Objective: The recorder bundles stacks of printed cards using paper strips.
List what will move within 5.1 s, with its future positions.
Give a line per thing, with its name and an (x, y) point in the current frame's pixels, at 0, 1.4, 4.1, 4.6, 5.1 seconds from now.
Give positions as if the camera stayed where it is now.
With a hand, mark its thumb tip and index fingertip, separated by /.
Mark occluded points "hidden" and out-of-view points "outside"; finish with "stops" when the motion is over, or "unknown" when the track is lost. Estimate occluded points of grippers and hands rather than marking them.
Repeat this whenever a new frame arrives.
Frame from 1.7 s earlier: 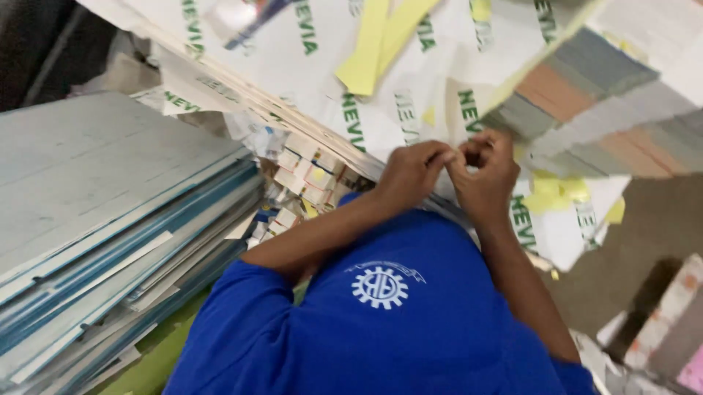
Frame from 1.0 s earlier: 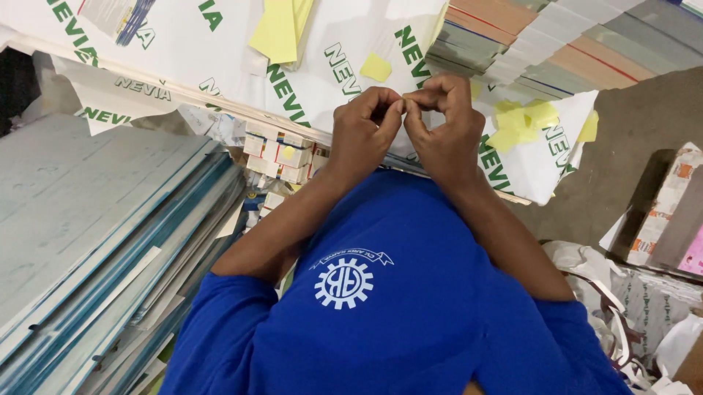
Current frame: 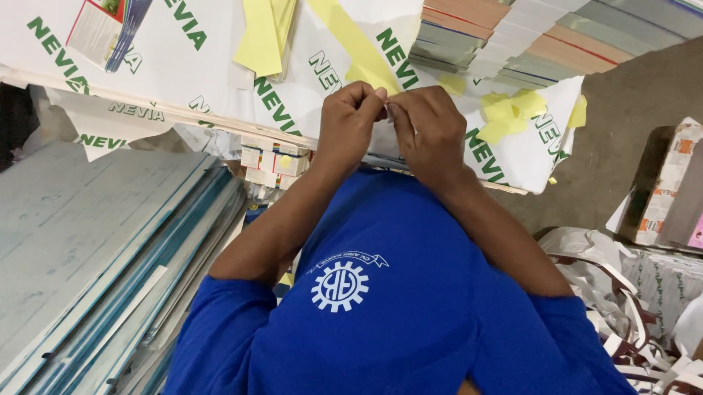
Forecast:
yellow and white paper strip: (349, 38) outside outside stops
left hand: (383, 91)/(383, 111) (560, 38)/(542, 69) unknown
right hand: (393, 101)/(396, 100) (529, 119)/(539, 107) outside outside outside

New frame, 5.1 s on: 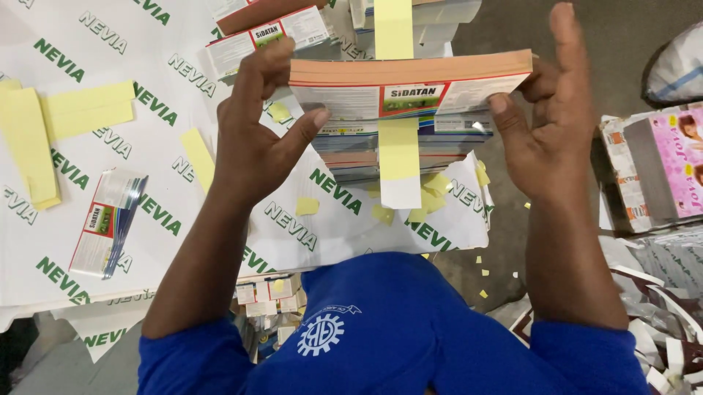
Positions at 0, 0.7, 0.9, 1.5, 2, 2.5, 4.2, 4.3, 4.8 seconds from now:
stack of SIDATAN printed cards: (410, 88) (411, 89) (409, 86) (413, 87) (420, 85) (409, 94) (406, 107) stops
left hand: (327, 110)/(293, 48) (324, 104)/(275, 55) (326, 104)/(282, 58) (308, 106)/(303, 82) (309, 100)/(305, 107) (318, 102)/(306, 119) (319, 158)/(357, 42) stops
right hand: (490, 94)/(555, 22) (504, 91)/(524, 50) (505, 89)/(498, 69) (507, 93)/(508, 80) (526, 78)/(521, 68) (511, 90)/(506, 86) (474, 157)/(455, 50) (475, 156)/(455, 51) (478, 154)/(464, 52)

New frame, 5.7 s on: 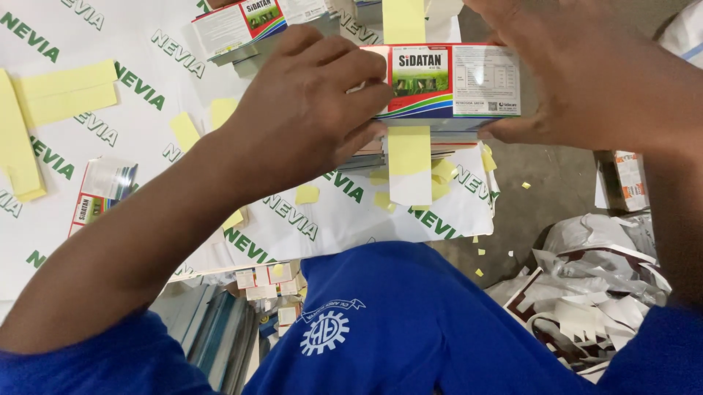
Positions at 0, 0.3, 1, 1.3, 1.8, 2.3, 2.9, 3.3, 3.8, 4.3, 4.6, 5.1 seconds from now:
yellow and white paper strip: (409, 149) (409, 149) (388, 63) (394, 66) (398, 73) (384, 108) (372, 122) (368, 113) (375, 111) (384, 133) (384, 133) (376, 147)
stack of SIDATAN printed cards: (420, 83) (418, 82) (382, 81) (389, 72) (396, 76) (378, 103) (370, 104) (369, 96) (372, 100) (385, 119) (385, 119) (385, 136)
stack of banded card bundles: (439, 132) (439, 132) (439, 132) (439, 132) (439, 132) (439, 132) (439, 132) (439, 132) (439, 132) (439, 132) (439, 132) (379, 144)
left hand: (376, 134)/(378, 98) (376, 134)/(380, 100) (376, 132)/(369, 100) (380, 129)/(372, 97) (381, 126)/(367, 91) (354, 134)/(371, 108) (336, 143)/(362, 106) (334, 145)/(362, 77) (324, 136)/(339, 88) (298, 104)/(288, 63) (278, 69)/(298, 77) (278, 92)/(309, 101)
right hand: (493, 133)/outside (455, 58)/(472, 21) (415, 88)/(411, 80) (416, 103)/(409, 95) (430, 116)/(413, 108) (416, 177)/(421, 174) (405, 85)/(419, 70) (405, 79)/(423, 69) (394, 75)/(415, 26) (488, 16)/(495, 20) (513, 125)/(494, 108) (479, 178)/(468, 134)

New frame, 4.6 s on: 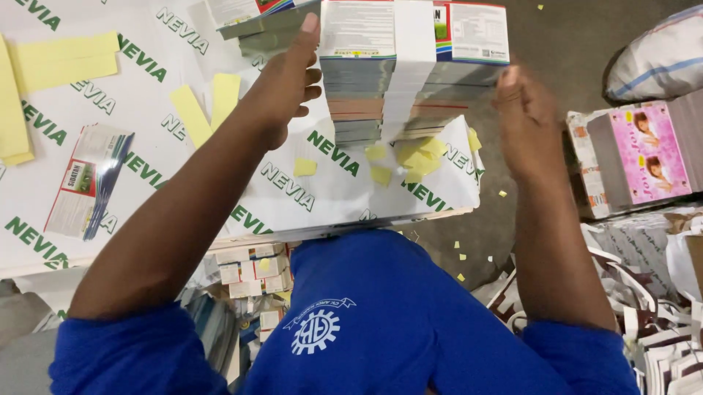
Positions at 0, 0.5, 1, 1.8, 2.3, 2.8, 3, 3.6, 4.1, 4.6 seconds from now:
yellow and white paper strip: (414, 44) (403, 65) (411, 196) (413, 210) (417, 210) (415, 208) (416, 209) (413, 201) (409, 202) (412, 196)
stack of SIDATAN printed cards: (414, 33) (411, 57) (411, 197) (416, 208) (416, 209) (413, 207) (418, 208) (411, 203) stops
stack of banded card bundles: (404, 79) (398, 93) (402, 140) (405, 186) (401, 190) (406, 186) (409, 185) (406, 174) stops
left hand: (310, 24)/(317, 49) (311, 41)/(327, 67) (346, 213)/(338, 191) (373, 225)/(344, 182) (380, 226)/(345, 182) (381, 224)/(342, 181) (383, 223)/(345, 181) (369, 217)/(334, 184) (358, 220)/(345, 194) (361, 217)/(350, 199)
right hand: (508, 69)/(490, 66) (485, 107)/(472, 81) (469, 193)/(463, 154) (437, 213)/(459, 154) (413, 248)/(412, 172) (437, 245)/(440, 168) (452, 224)/(473, 144) (448, 196)/(468, 147) (450, 207)/(472, 156) (455, 200)/(474, 147)

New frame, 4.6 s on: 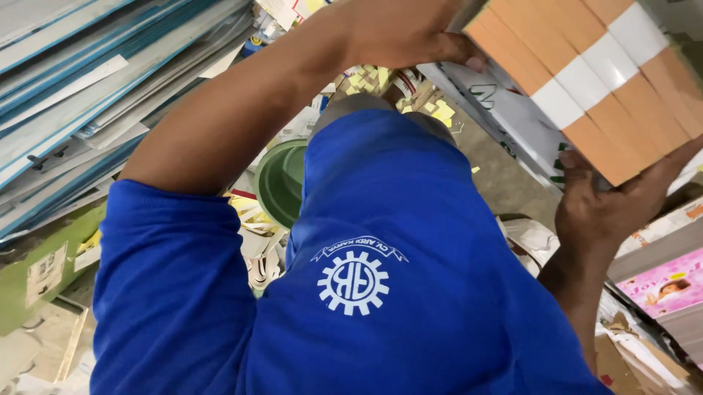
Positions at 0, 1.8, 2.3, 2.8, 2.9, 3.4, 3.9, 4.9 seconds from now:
yellow and white paper strip: (558, 104) outside outside outside outside outside outside outside
stack of SIDATAN printed cards: (555, 104) (328, 24) (321, 21) (343, 15) (345, 15) outside outside outside
stack of banded card bundles: (607, 60) (334, 4) hidden hidden hidden hidden hidden hidden
left hand: (475, 63)/(487, 29) (304, 21)/outside unknown
right hand: (566, 165)/(691, 136) (363, 45)/(362, 33) (352, 36)/(356, 39) (364, 27)/(369, 27) (369, 26)/(372, 27) (396, 13)/(398, 14) (416, 16)/(431, 12) (456, 73)/(456, 55)

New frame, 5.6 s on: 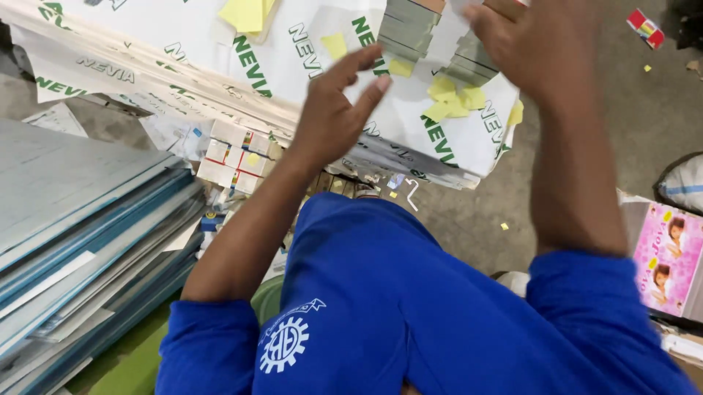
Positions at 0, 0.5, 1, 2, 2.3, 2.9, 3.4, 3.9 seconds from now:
pair of banded card bundles: (467, 5) outside outside outside (220, 144) (233, 143) (258, 112) (263, 96)
left hand: (386, 85)/(379, 48) (368, 152)/(367, 134) (369, 155)/(366, 136) (376, 157)/(375, 135) (284, 160)/(293, 144) (254, 139)/(262, 139) (261, 125)/(262, 131) (261, 132)/(252, 139)

